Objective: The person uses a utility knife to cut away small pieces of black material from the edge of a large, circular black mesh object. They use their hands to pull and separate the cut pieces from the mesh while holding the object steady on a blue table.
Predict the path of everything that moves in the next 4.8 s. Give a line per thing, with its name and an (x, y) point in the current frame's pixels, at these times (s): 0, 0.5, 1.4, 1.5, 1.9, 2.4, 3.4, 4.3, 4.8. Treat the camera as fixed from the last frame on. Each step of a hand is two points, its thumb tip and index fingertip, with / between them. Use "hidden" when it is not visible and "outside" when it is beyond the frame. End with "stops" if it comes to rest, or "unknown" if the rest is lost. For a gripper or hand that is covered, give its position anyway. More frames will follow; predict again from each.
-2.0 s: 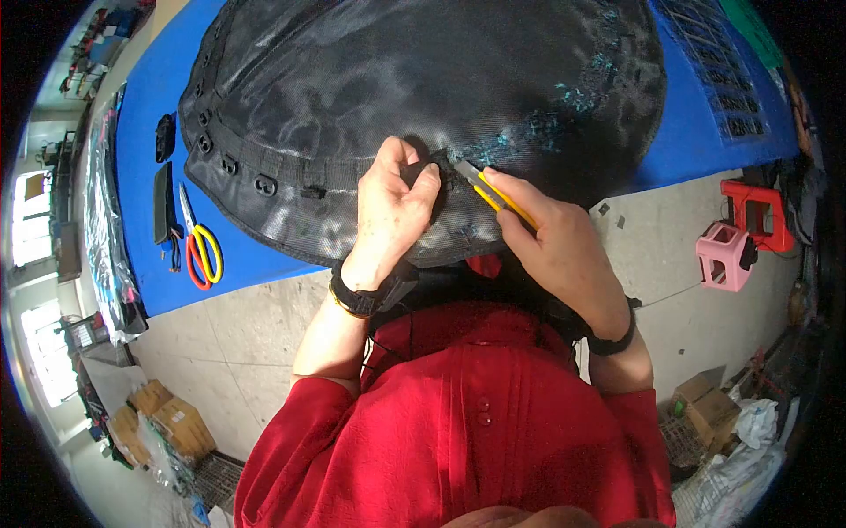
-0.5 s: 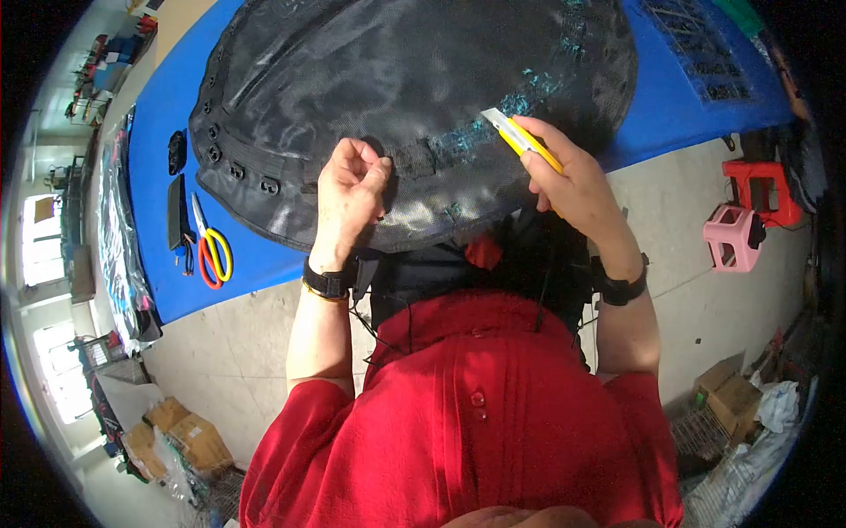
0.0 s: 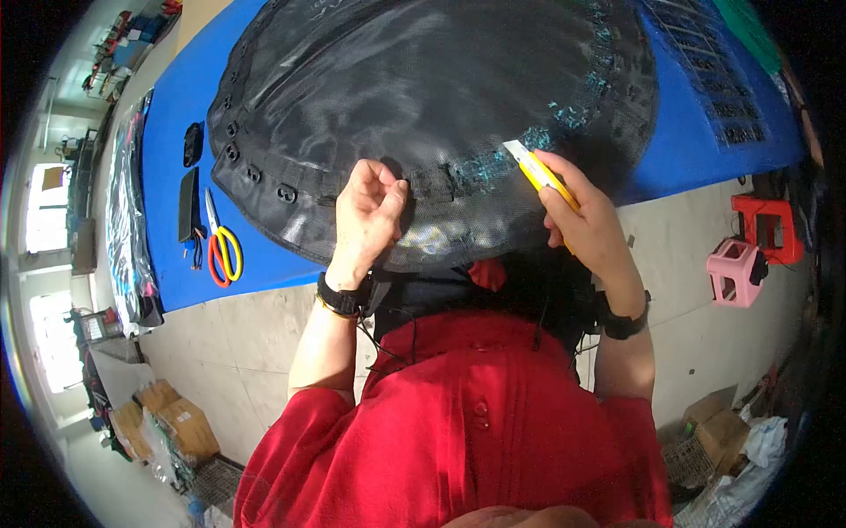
yellow utility knife: (541, 176) (537, 175) (538, 174) (539, 174) (538, 173) (539, 176) (504, 194) (483, 201) (499, 206)
left hand: (403, 182)/(392, 184) (402, 182)/(390, 185) (402, 183)/(391, 186) (401, 184)/(389, 187) (400, 184)/(389, 187) (401, 182)/(391, 182) (419, 185)/(397, 189) stops
right hand: (545, 194)/(538, 158) (542, 193)/(535, 157) (543, 190)/(535, 157) (541, 189)/(535, 156) (539, 190)/(533, 157) (540, 189)/(537, 155) (505, 214)/(502, 166) (491, 222)/(479, 177) (503, 225)/(492, 181)

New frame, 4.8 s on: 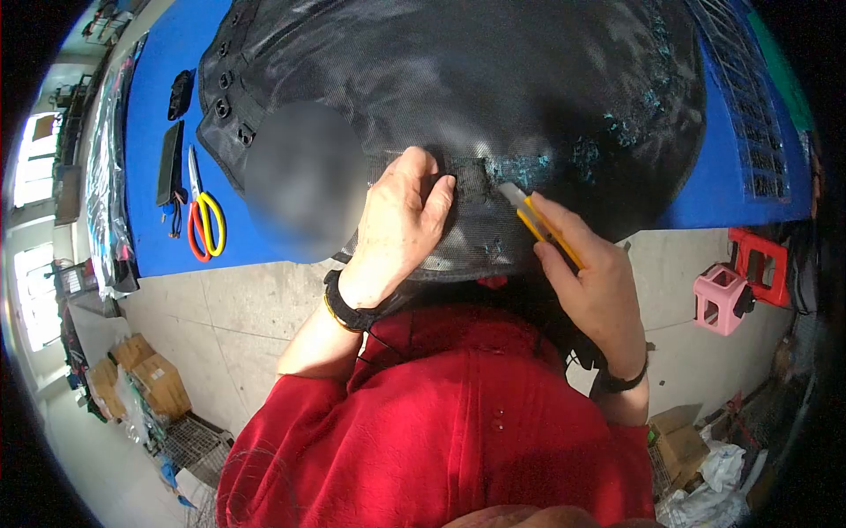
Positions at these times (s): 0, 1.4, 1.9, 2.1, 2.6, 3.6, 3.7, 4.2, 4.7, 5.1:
yellow utility knife: (542, 224) (530, 229) (535, 220) (531, 217) (532, 237) (546, 238) (550, 238) (567, 251) (564, 234) (573, 210)
left hand: (450, 179)/(425, 173) (462, 188)/(429, 187) (452, 184)/(431, 187) (450, 185)/(430, 188) (450, 184)/(429, 187) (456, 186)/(439, 166) (455, 189)/(445, 163) (456, 185)/(442, 170) (462, 182)/(441, 172) (476, 180)/(450, 164)
right hand: (542, 246)/(540, 195) (532, 251)/(533, 204) (536, 241)/(538, 191) (530, 236)/(533, 189) (535, 257)/(533, 213) (552, 271)/(561, 218) (559, 268)/(572, 217) (571, 263)/(603, 215) (545, 242)/(575, 199) (528, 204)/(537, 186)

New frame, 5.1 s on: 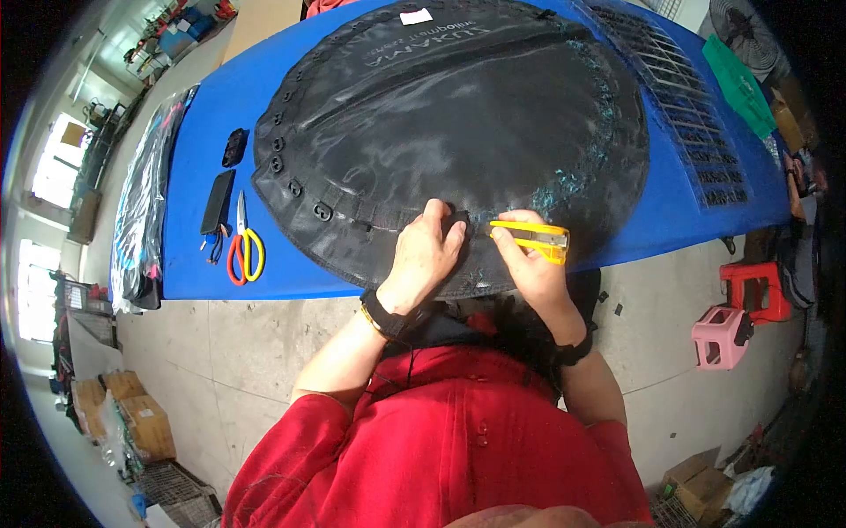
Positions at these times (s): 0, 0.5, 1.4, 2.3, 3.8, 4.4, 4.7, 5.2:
yellow utility knife: (530, 235) (542, 221) (524, 213) (523, 223) stops
right hand: (496, 234)/(502, 222) (503, 214)/(502, 206) (489, 205)/(486, 197) (489, 211)/(487, 207) (485, 211)/(485, 197) (484, 212)/(484, 204) (489, 216)/(489, 214) (486, 216)/(488, 213)

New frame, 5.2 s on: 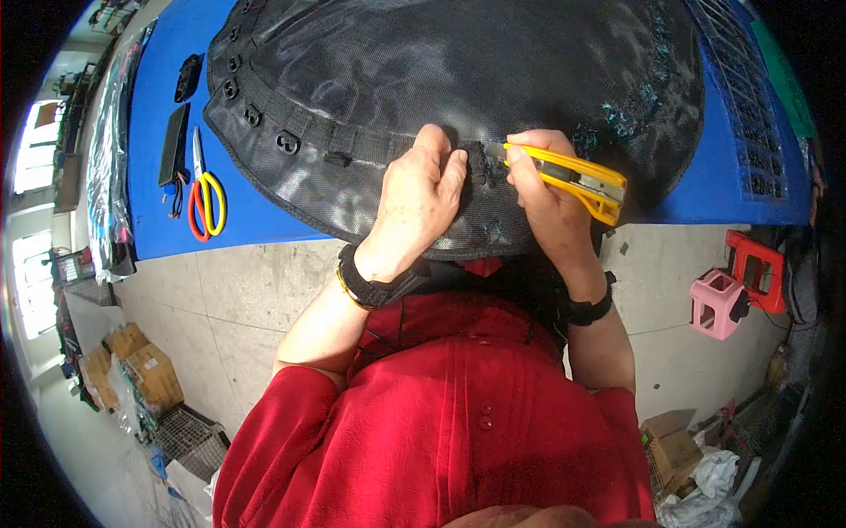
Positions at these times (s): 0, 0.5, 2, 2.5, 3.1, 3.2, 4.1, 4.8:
right hand: (514, 156)/(516, 151) (508, 175)/(510, 178) (510, 177)/(513, 179) (523, 150)/(520, 142) (515, 152)/(514, 144) (514, 153)/(514, 150) (518, 142)/(516, 132) (513, 139)/(509, 133)

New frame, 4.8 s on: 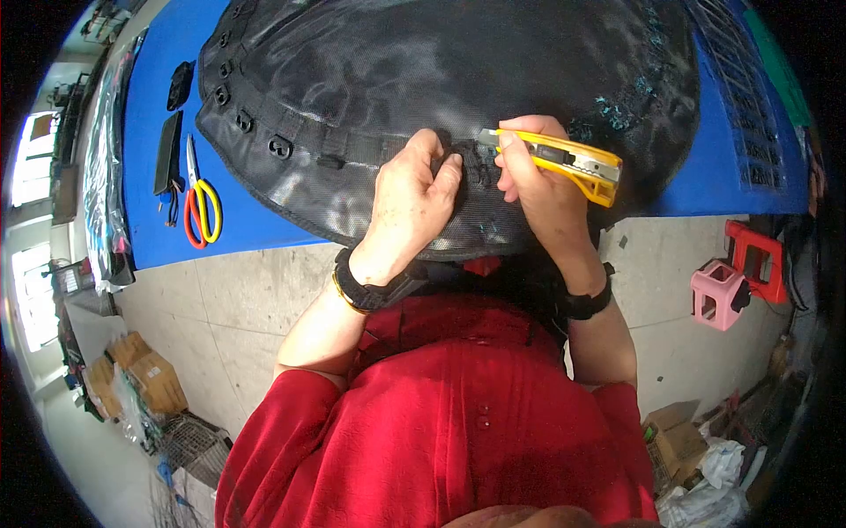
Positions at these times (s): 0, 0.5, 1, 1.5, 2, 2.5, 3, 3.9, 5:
yellow utility knife: (560, 156) (558, 160) (568, 169) (564, 162) (566, 168) (562, 169) (562, 176) (561, 159) (562, 172)
right hand: (506, 136)/(502, 130) (504, 146)/(502, 145) (513, 155)/(513, 158) (509, 161)/(511, 163) (513, 149)/(509, 141) (505, 159)/(506, 157) (505, 175)/(507, 175) (509, 137)/(503, 127) (509, 158)/(504, 153)

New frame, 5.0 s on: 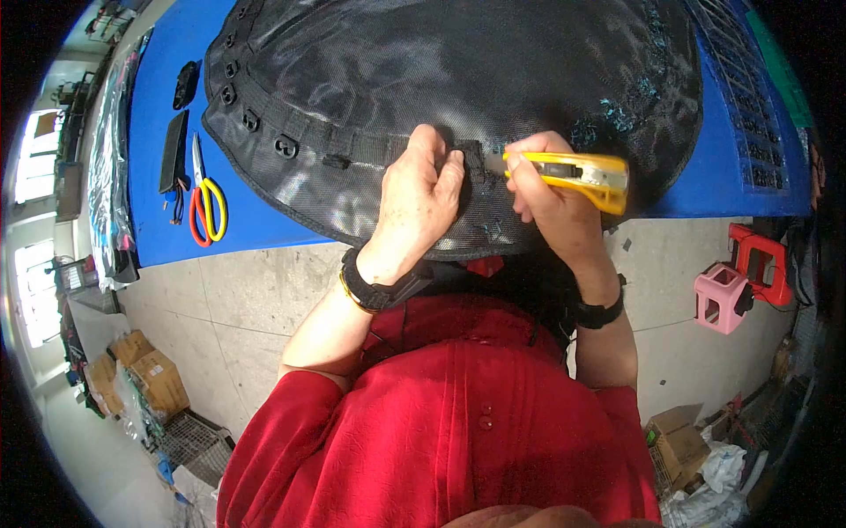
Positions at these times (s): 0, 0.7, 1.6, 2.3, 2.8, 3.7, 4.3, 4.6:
right hand: (514, 159)/(508, 154) (521, 148)/(515, 138) (507, 146)/(504, 139) (512, 167)/(509, 170) (512, 165)/(513, 170) (511, 156)/(509, 146) (514, 164)/(510, 157) (515, 165)/(514, 165)

